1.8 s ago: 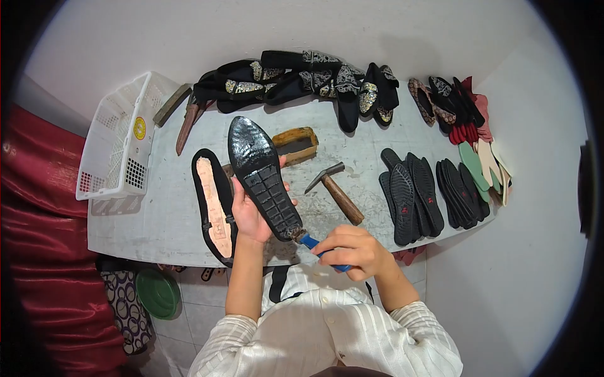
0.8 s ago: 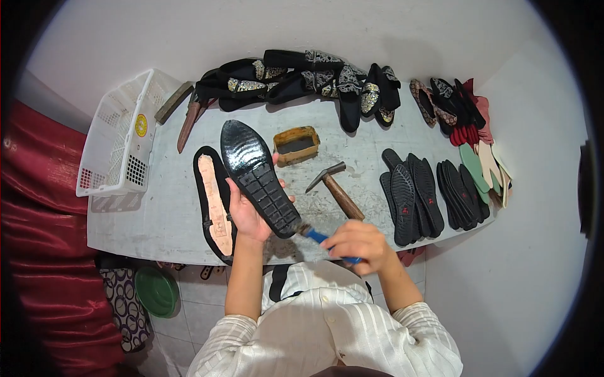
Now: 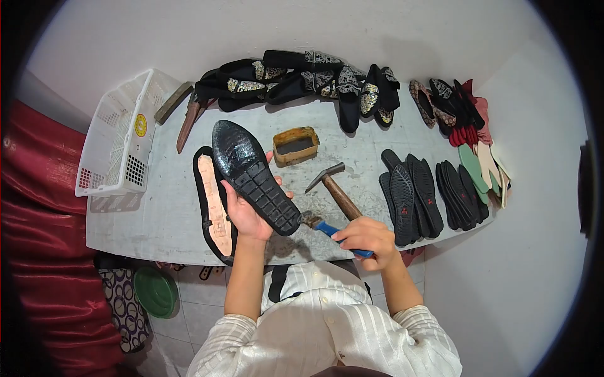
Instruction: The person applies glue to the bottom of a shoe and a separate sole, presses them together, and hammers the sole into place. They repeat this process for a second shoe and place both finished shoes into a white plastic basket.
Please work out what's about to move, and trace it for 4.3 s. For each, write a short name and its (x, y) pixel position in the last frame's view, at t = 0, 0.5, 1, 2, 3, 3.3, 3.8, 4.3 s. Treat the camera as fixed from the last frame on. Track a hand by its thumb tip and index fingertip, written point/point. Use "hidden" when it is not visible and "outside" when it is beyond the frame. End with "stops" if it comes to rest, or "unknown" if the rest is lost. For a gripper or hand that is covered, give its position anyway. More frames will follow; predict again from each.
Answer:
black rubber sole: (253, 179) (251, 181) (250, 184) (255, 182) (274, 183) (285, 184) (272, 183) (268, 182)
blue-handled glue brush: (336, 234) (329, 250) (336, 235) (331, 237) (326, 233) (326, 207) (322, 205) (328, 222)
left hand: (224, 180)/(253, 151) (217, 183)/(248, 154) (217, 186)/(246, 156) (225, 184)/(256, 158) (244, 181)/(281, 164) (254, 181)/(292, 167) (243, 182)/(276, 162) (238, 183)/(270, 162)
right hand: (353, 254)/(344, 245) (351, 267)/(340, 260) (354, 261)/(343, 251) (352, 258)/(340, 247) (348, 254)/(333, 240) (345, 231)/(338, 221) (337, 234)/(330, 221) (343, 244)/(334, 230)

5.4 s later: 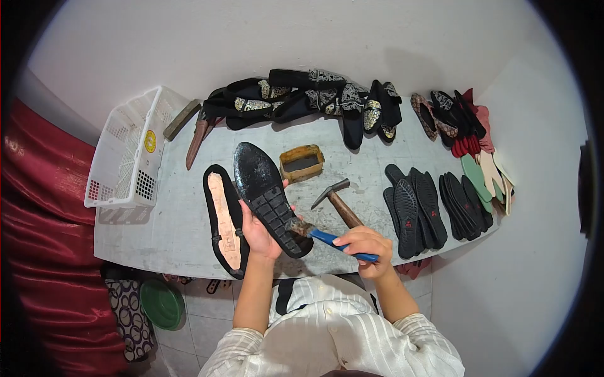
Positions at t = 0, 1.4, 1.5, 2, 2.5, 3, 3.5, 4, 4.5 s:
black rubber sole: (269, 200) (275, 199) (279, 199) (290, 201) (286, 199) (279, 196) (274, 198) (269, 197) (266, 197)
blue-handled glue brush: (333, 240) (333, 259) (336, 241) (319, 220) (321, 220) (314, 234) (323, 249) (320, 261) (330, 265)
left hand: (239, 201)/(272, 179) (246, 199)/(282, 181) (247, 201)/(286, 184) (258, 202)/(299, 190) (257, 204)/(294, 188) (256, 206)/(289, 185) (246, 200)/(281, 179) (240, 195)/(273, 175) (236, 195)/(270, 174)
right hand: (353, 254)/(344, 249) (350, 275)/(339, 266) (352, 263)/(347, 253) (335, 250)/(327, 243) (333, 253)/(326, 240) (331, 268)/(320, 258) (341, 270)/(330, 260) (338, 279)/(327, 277) (353, 279)/(338, 277)

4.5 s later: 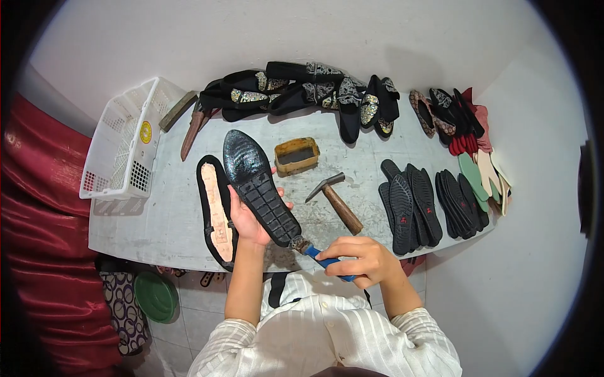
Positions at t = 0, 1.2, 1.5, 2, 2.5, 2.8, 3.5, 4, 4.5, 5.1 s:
black rubber sole: (259, 188) (254, 190) (251, 192) (250, 192) (253, 194) (248, 193) (245, 196) (246, 196) (252, 194) (256, 193)
blue-handled glue brush: (322, 258) (322, 243) (321, 237) (320, 246) (333, 239) (322, 234) (333, 239) (309, 259) (321, 236) (316, 262)
left hand: (229, 186)/(263, 165) (228, 191)/(257, 167) (221, 193)/(252, 168) (221, 194)/(252, 169) (222, 196)/(253, 170) (218, 197)/(251, 170) (215, 199)/(248, 171) (213, 201)/(241, 172) (221, 193)/(254, 172) (228, 190)/(265, 172)
right hand: (346, 273)/(330, 271) (339, 269)/(329, 258) (338, 265)/(328, 256) (338, 268)/(326, 262) (348, 254)/(341, 244) (335, 248)/(333, 234) (343, 247)/(347, 236) (317, 273)/(318, 260) (331, 259)/(328, 246) (332, 277)/(324, 271)

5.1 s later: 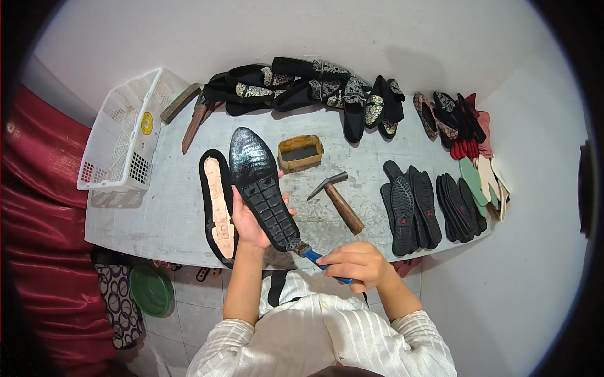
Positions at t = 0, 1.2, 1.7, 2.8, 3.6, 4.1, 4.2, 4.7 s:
black rubber sole: (261, 189) (281, 194) (280, 191) (291, 195) (299, 200) (270, 194) (274, 195) (258, 187)
blue-handled glue brush: (321, 261) (322, 220) (332, 210) (328, 183) (325, 186) (306, 257) (315, 242) (313, 255)
left hand: (233, 186)/(271, 168) (247, 197)/(295, 190) (247, 199)/(289, 184) (258, 199)/(307, 193) (265, 200)/(311, 199) (242, 193)/(280, 177) (244, 193)/(285, 177) (230, 186)/(268, 169)
right hand: (337, 277)/(329, 271) (336, 248)/(337, 244) (342, 242)/(344, 232) (339, 215)/(342, 203) (335, 217)/(334, 207) (324, 279)/(313, 270) (328, 270)/(319, 256) (331, 277)/(319, 268)

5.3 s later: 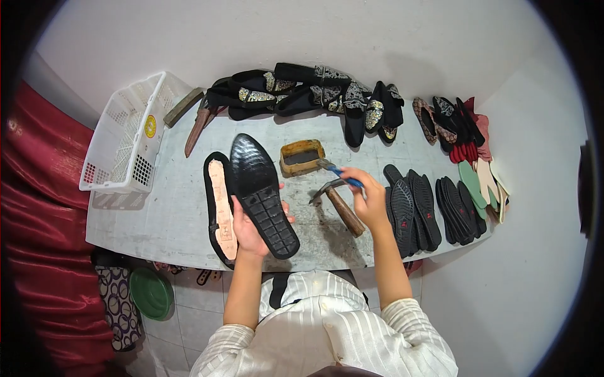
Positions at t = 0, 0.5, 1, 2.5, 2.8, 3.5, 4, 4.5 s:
black rubber sole: (261, 196) (283, 207) (285, 206) (260, 242) (225, 220) (224, 215) stops
blue-handled glue brush: (340, 173) (309, 163) stops
left hand: (230, 197)/(268, 178) (256, 202)/(294, 193) (256, 201)/(294, 194) (236, 261)/(236, 251) (211, 245)/(216, 238) (206, 237)/(213, 231) (207, 240)/(214, 231) (215, 237)/(207, 216)
right hand: (359, 188)/(345, 175) (313, 170)/(306, 160) (323, 214)/(320, 208) (265, 195)/(257, 187) (225, 183)/(232, 165) (230, 187)/(237, 173) (228, 187)/(234, 172) (235, 210)/(245, 202)

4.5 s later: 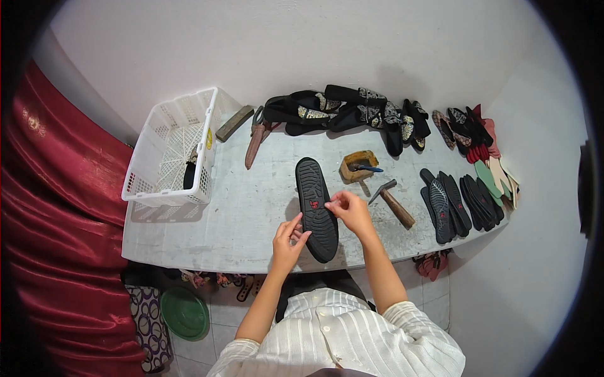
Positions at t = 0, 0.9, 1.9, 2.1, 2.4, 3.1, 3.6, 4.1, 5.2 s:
wooden-handled hammer: (394, 204) (394, 204) (394, 204) (394, 204) (394, 204) (391, 200) (393, 201) (397, 199) (347, 179)
left hand: (308, 233)/(300, 214) (307, 220)/(297, 201) (306, 216)/(297, 199) (305, 218)/(297, 201) (306, 216)/(295, 201) (327, 204)/(309, 182) (331, 206)/(310, 181) (336, 214)/(312, 187) (333, 215)/(308, 187)
right hand: (326, 206)/(332, 200) (318, 203)/(322, 181) (301, 199)/(306, 173) (302, 200)/(306, 173) (325, 200)/(326, 176) (396, 213)/(405, 200) (395, 214)/(403, 203) (400, 211)/(407, 204) (339, 187)/(346, 178)

